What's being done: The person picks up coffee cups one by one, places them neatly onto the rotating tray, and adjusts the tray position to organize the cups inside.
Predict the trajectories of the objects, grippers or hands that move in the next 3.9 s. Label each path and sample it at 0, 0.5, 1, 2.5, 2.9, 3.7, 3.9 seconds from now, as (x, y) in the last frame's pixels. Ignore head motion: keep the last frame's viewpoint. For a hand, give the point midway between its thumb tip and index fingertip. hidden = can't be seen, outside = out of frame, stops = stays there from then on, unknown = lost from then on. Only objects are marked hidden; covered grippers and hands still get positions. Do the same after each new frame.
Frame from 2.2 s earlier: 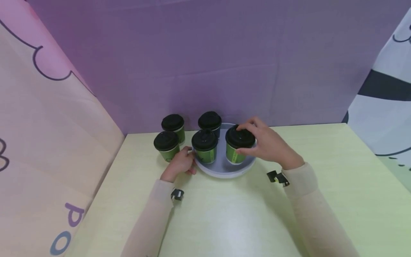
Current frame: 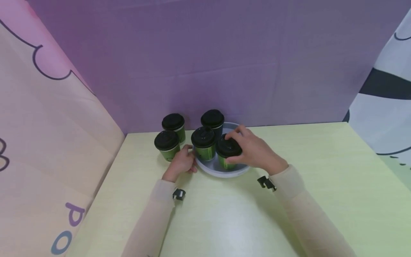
left hand: (195, 148) (195, 148) (195, 149) (195, 148) (194, 148) (184, 140) (181, 135)
right hand: (226, 151) (226, 146) (245, 129) (255, 144) stops

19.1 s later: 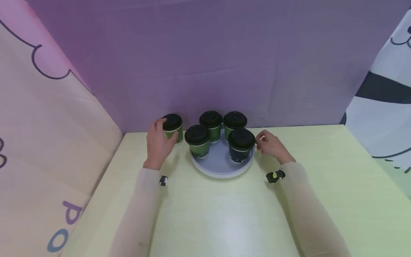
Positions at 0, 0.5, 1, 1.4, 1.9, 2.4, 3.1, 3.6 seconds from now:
green coffee cup with black lid: (172, 128) (173, 129) (173, 128) (173, 129) (173, 129) (171, 130) (166, 135) (165, 140)
left hand: (173, 126) (175, 119) (175, 120) (174, 120) (174, 119) (172, 121) (165, 131) (163, 139)

